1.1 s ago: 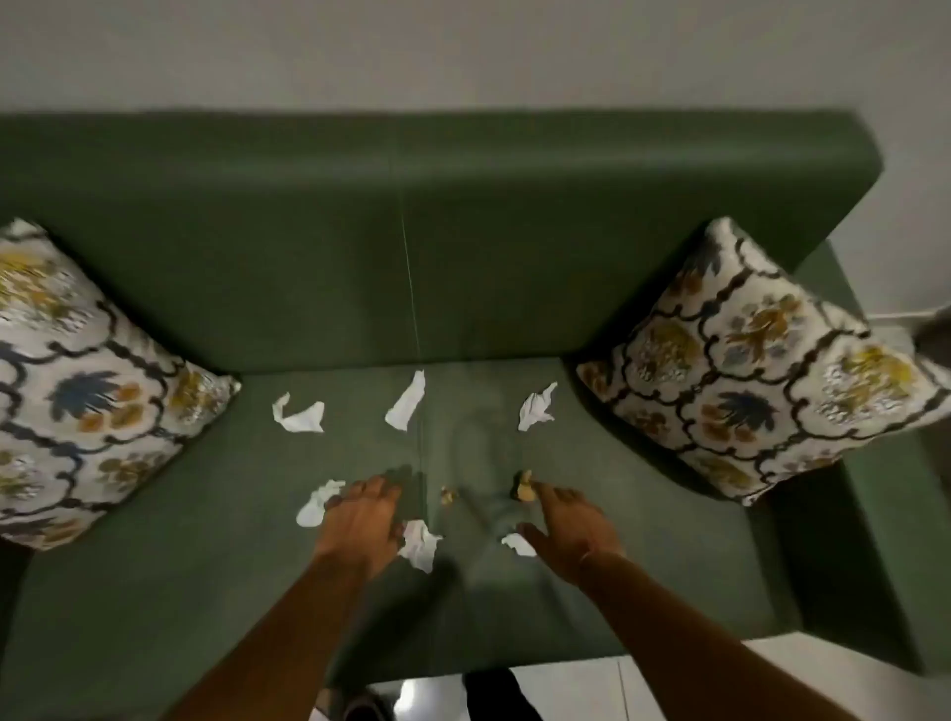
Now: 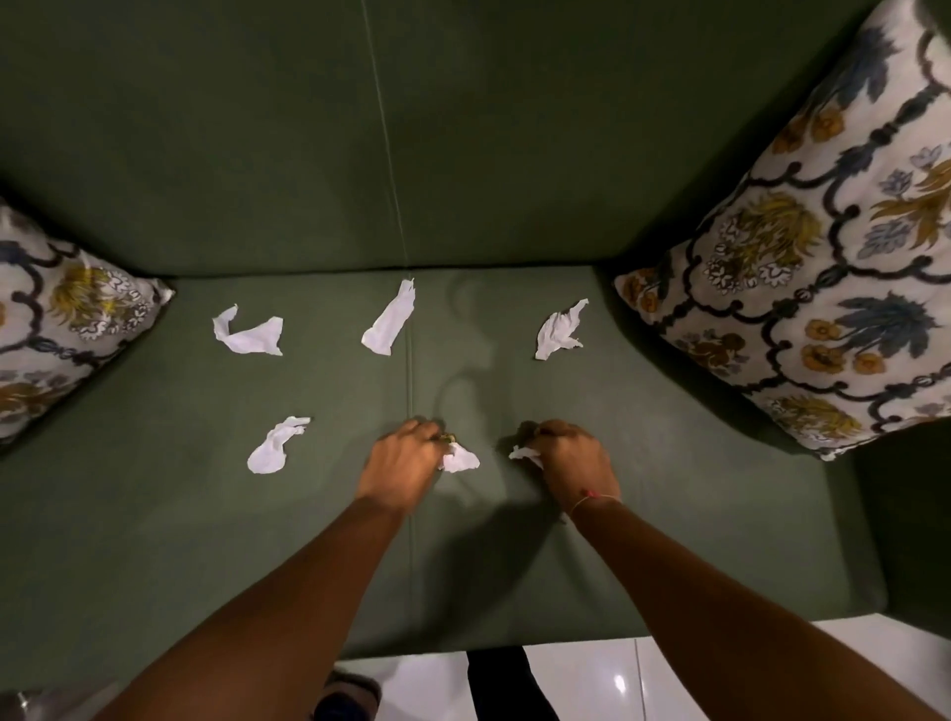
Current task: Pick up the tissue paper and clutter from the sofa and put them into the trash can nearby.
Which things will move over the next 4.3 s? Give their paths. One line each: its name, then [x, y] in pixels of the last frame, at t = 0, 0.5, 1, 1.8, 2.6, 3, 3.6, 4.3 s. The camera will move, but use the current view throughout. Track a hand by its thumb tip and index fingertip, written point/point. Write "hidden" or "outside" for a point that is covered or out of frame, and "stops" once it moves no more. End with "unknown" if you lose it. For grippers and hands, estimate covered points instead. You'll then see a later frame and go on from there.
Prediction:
crumpled white tissue: [459, 458] [175, 572] outside hidden hidden hidden hidden hidden
crumpled white tissue: [526, 455] [312, 557] outside hidden hidden hidden hidden hidden
crumpled white tissue: [276, 444] [276, 444] [276, 444] [276, 444] [276, 444] [287, 427] [276, 346] [144, 491]
curled white tissue: [248, 336] [248, 336] [248, 336] [248, 336] [248, 336] [248, 336] [268, 331] [136, 510]
long white tissue: [389, 320] [389, 320] [389, 320] [389, 320] [389, 320] [389, 320] [387, 336] [238, 478]
crumpled white tissue: [560, 332] [560, 332] [560, 332] [560, 332] [560, 332] [553, 341] [388, 348] [230, 492]
left hand: [424, 493]/[443, 471] [148, 597]/[151, 573] outside outside [261, 450]/[256, 419] [271, 442]/[272, 434] [258, 354]/[259, 348] [128, 509]/[130, 497]
right hand: [528, 458]/[523, 447] [314, 561]/[312, 531] outside outside [475, 376]/[467, 357] [559, 352]/[558, 329] [390, 343]/[386, 339] [244, 490]/[229, 477]

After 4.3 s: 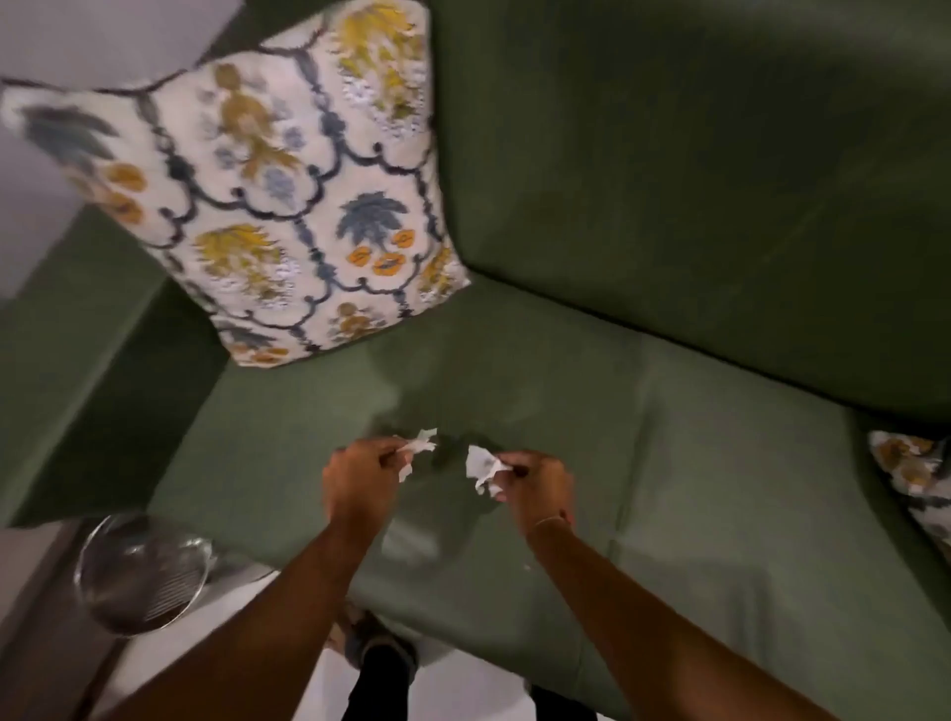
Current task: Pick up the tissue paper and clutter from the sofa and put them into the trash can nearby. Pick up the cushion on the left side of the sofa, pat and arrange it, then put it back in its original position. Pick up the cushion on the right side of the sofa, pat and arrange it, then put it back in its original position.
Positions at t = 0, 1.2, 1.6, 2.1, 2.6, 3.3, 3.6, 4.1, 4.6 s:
crumpled white tissue: [418, 444] [118, 573] hidden hidden hidden hidden hidden hidden hidden
curled white tissue: [409, 458] [120, 582] hidden hidden hidden hidden hidden hidden hidden
long white tissue: [481, 465] [174, 567] hidden hidden hidden hidden hidden hidden hidden
crumpled white tissue: [489, 479] [164, 574] hidden hidden hidden hidden hidden hidden hidden
floral patterned cushion: [267, 193] [267, 193] [267, 193] [267, 193] [329, 247] [465, 259] [443, 262] stops
floral patterned cushion: [918, 476] [918, 476] [918, 476] [918, 476] [918, 476] [918, 476] [918, 476] [918, 476] outside
left hand: [408, 455]/[409, 445] [107, 593]/[114, 586] [80, 578]/[97, 580] [207, 409]/[183, 370] [268, 297]/[240, 271] [398, 282]/[382, 254] [497, 374]/[486, 369] outside/[937, 394] outside
right hand: [496, 481]/[487, 464] [162, 561]/[184, 537] [148, 558]/[155, 543] [357, 331]/[376, 285] [398, 259]/[440, 211] [533, 311]/[594, 276] [606, 376]/[683, 349] outside outside

